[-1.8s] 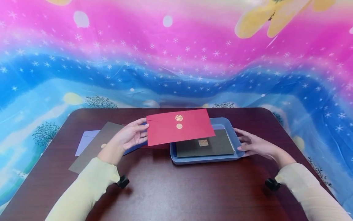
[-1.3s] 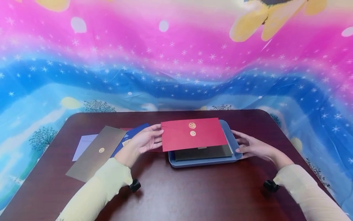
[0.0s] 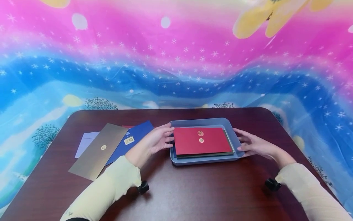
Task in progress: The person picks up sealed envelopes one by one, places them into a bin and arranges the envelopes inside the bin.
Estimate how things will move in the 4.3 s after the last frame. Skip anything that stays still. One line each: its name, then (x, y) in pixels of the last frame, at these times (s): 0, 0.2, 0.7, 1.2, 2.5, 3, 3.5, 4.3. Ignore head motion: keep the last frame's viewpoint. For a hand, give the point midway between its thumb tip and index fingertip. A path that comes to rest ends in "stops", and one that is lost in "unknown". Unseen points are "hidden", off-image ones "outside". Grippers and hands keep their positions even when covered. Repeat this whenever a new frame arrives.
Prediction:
gold envelope with round seal: (99, 150) (99, 150) (99, 150) (99, 150) (105, 151) (119, 149) (122, 151) (126, 155)
left hand: (174, 127) (172, 126) (161, 119) (142, 119) (109, 142) (116, 140) unknown

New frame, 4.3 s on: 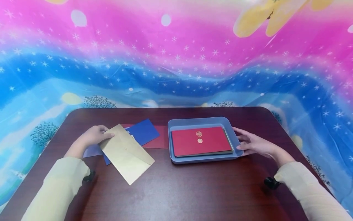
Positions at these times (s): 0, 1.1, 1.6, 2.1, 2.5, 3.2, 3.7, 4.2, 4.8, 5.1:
gold envelope with round seal: (126, 153) hidden (148, 123) (173, 126) (186, 131) (202, 136) (202, 139) stops

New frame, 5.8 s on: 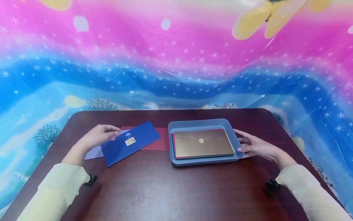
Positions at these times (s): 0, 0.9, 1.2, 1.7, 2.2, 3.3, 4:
dark blue envelope with square sticker: (130, 142) (131, 142) (130, 142) (130, 141) (128, 138) (131, 129) (163, 129)
left hand: (121, 132) (109, 148) (108, 150) (107, 148) (107, 140) (103, 122) (134, 120)

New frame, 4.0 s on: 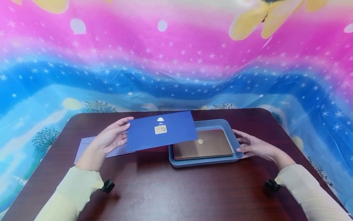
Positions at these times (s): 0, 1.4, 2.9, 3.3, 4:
dark blue envelope with square sticker: (161, 130) (202, 141) (200, 145) stops
left hand: (132, 121) (178, 129) (144, 118) (127, 123) (107, 144)

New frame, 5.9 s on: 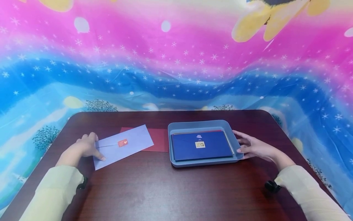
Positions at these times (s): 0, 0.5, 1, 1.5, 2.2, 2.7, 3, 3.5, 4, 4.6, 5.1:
lavender envelope with heart sticker: hidden (127, 141) (126, 134) (139, 125) (170, 124) (191, 130) (198, 135) (201, 140) (202, 143) stops

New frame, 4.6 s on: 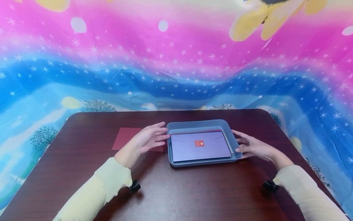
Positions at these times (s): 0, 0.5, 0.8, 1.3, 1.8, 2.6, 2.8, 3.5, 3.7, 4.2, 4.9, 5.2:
dark red envelope with heart sticker: (128, 136) (128, 136) (128, 136) (140, 139) (136, 142) (133, 143) (134, 145) (134, 145) (134, 146) (135, 141) (132, 135) (133, 131)
left hand: (166, 126) (146, 117) (139, 125) (133, 136) (121, 145) (115, 149) (115, 150) (114, 146) (114, 145) (114, 134) (108, 119) (107, 116)

